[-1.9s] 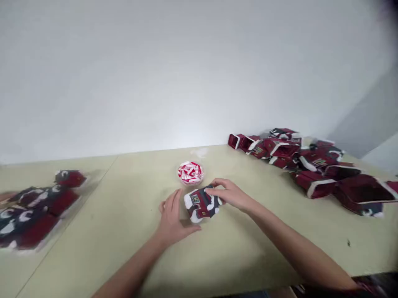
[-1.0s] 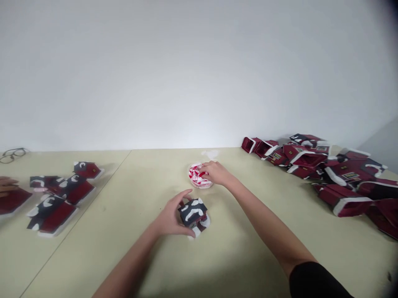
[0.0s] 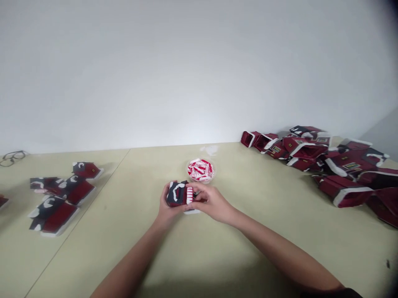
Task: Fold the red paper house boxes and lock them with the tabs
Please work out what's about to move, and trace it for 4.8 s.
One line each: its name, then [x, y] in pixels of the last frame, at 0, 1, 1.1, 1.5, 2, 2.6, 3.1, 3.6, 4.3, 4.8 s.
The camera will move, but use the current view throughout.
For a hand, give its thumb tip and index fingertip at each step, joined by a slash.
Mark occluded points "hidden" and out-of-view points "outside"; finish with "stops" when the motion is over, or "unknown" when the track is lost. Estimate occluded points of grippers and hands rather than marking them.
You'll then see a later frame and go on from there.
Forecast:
red paper house box: [180, 195] [180, 196] [181, 196] [184, 198] [184, 197] [185, 197] [145, 180] [91, 191] stops
red paper house box: [250, 139] [250, 139] [250, 139] [250, 139] [250, 139] [250, 139] [250, 139] [248, 139] [238, 159] [245, 194]
red and white striped paper tab: [190, 195] [190, 197] [190, 197] [191, 200] [191, 198] [192, 198] [152, 177] hidden hidden hidden
left hand: [189, 205]/[176, 183] [192, 210]/[174, 186] [192, 211]/[176, 187] [196, 211]/[179, 186] [195, 210]/[180, 186] [197, 208]/[183, 185] [156, 183]/[137, 171] [112, 186]/[70, 195] [130, 180]/[99, 177] [173, 190]/[160, 184]
right hand: [187, 208]/[184, 188] [189, 207]/[184, 191] [189, 208]/[184, 191] [190, 209]/[184, 193] [189, 207]/[186, 193] [190, 206]/[188, 197] [222, 155]/[224, 152] [253, 137]/[253, 136] [254, 169]/[246, 163] [275, 208]/[263, 197]

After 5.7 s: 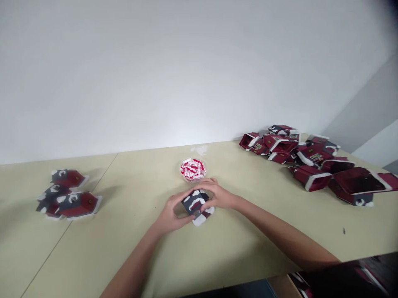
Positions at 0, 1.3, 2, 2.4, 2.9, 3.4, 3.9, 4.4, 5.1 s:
red paper house box: [198, 205] [186, 203] [182, 193] [187, 193] stops
left hand: [196, 217]/[194, 191] [193, 217]/[187, 185] [189, 208]/[173, 187] [192, 210]/[177, 192] [192, 211]/[178, 194] [191, 212]/[180, 195] [191, 213]/[181, 195] [192, 211]/[183, 195] [194, 213]/[182, 190]
right hand: [200, 214]/[192, 192] [196, 170]/[192, 170] [191, 195]/[192, 190] [192, 199]/[190, 193] [192, 201]/[191, 196] [192, 202]/[194, 202] [193, 202]/[193, 201] [192, 202]/[194, 203] [193, 210]/[187, 197]

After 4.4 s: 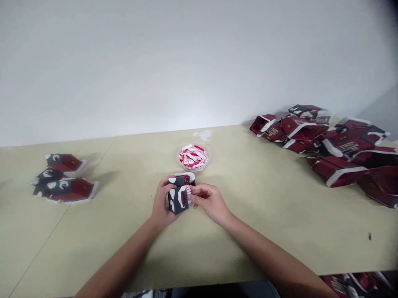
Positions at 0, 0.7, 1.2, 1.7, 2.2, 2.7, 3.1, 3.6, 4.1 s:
red paper house box: [180, 194] [177, 193] [179, 193] [134, 182] [104, 175] [79, 171] stops
red paper house box: [336, 171] [336, 171] [336, 171] [336, 171] [336, 171] [337, 169] [304, 178] [192, 205] [158, 182]
left hand: [187, 203]/[177, 188] [188, 207]/[175, 182] [188, 205]/[179, 179] unknown
right hand: [186, 197]/[189, 196] [186, 205]/[181, 190] [187, 204]/[184, 190] [190, 200]/[187, 186] [244, 175]/[242, 165] [320, 167]/[342, 160] [293, 181]/[305, 173] [204, 185]/[194, 197] [194, 164]/[195, 167]

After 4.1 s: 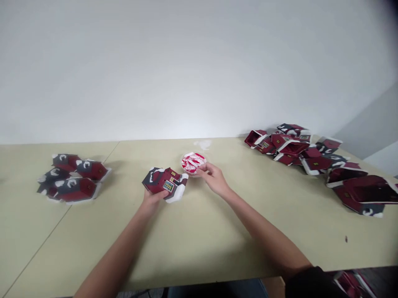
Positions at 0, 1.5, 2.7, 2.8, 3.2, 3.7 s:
red and white striped paper tab: [201, 167] [176, 184] [173, 182] [173, 182] [172, 184] [174, 185]
left hand: [167, 191]/[163, 175] [177, 196]/[162, 170] stops
right hand: [197, 169]/[197, 172] [172, 179]/[173, 176] [173, 175]/[169, 179] [172, 176]/[169, 179] [169, 177]/[167, 178] [172, 178]/[172, 183]

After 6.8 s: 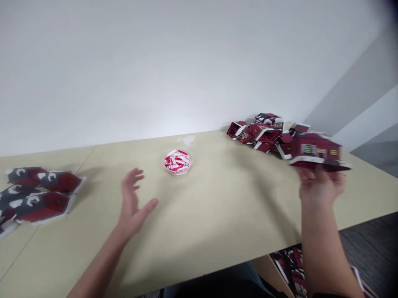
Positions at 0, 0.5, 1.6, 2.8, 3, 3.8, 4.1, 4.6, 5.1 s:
red paper house box: [317, 152] [168, 192] [152, 187] [155, 187] [156, 188] [158, 188] [159, 188] stops
left hand: [156, 197]/[137, 170] [164, 189]/[165, 183] [159, 192]/[143, 176] [168, 195]/[149, 181] [168, 195]/[150, 181] [168, 197]/[155, 184] [168, 196]/[154, 184] [169, 197]/[155, 185] [165, 197]/[154, 182]
right hand: [310, 163]/[322, 158] [186, 196]/[186, 184] [180, 162]/[178, 158] [172, 192]/[167, 189] [172, 193]/[168, 190] [167, 196]/[167, 189] [170, 194]/[168, 190] [169, 195]/[169, 193] [170, 198]/[166, 196]

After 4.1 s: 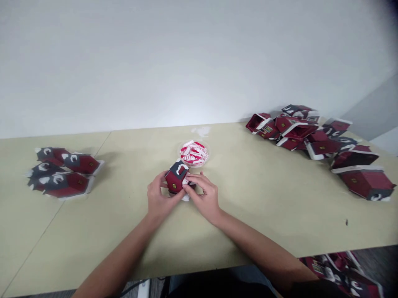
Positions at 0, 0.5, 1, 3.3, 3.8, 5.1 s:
red paper house box: [178, 178] [179, 178] [179, 176] [4, 225] [4, 225] hidden
red paper house box: [295, 127] [295, 127] [295, 127] [239, 141] [166, 164] [183, 179]
red and white striped paper tab: [185, 181] [186, 182] [182, 182] [5, 221] [5, 221] hidden
left hand: [183, 187]/[169, 173] [184, 188]/[169, 174] [180, 187]/[169, 171] [169, 186]/[154, 161] [169, 167]/[162, 159] [185, 181]/[175, 164]
right hand: [186, 185]/[184, 181] [185, 185]/[184, 183] [185, 189]/[182, 186] [234, 158]/[260, 133] [192, 182]/[191, 150] [196, 180]/[189, 173]

